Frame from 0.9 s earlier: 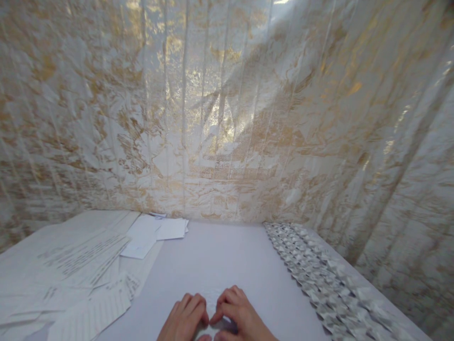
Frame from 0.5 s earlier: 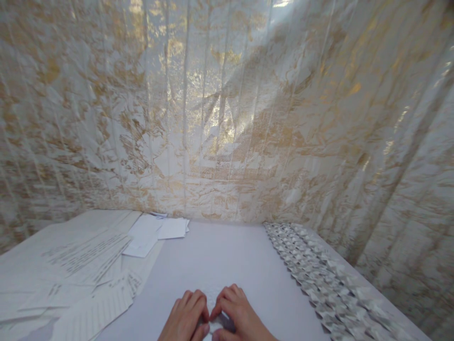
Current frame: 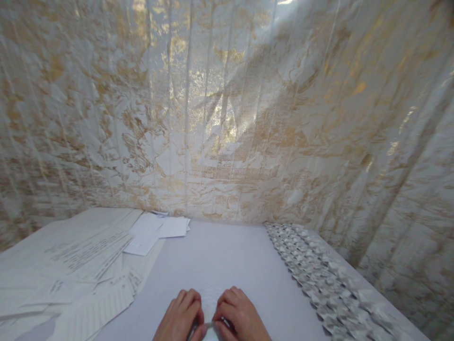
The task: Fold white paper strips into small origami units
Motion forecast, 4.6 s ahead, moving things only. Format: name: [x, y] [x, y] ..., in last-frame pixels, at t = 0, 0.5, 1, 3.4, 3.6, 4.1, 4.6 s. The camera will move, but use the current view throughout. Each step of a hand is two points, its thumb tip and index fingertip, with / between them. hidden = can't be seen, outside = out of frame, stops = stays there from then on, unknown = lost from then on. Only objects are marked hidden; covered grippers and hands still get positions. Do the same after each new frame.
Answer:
left hand: [203, 327]/[201, 329] [198, 319]/[199, 324] [202, 318]/[204, 315] unknown
right hand: [216, 328]/[211, 325] [216, 323]/[212, 318] [215, 325]/[211, 308] [222, 318]/[221, 319] [222, 318]/[220, 318] [223, 320]/[221, 316] [237, 324]/[224, 314]

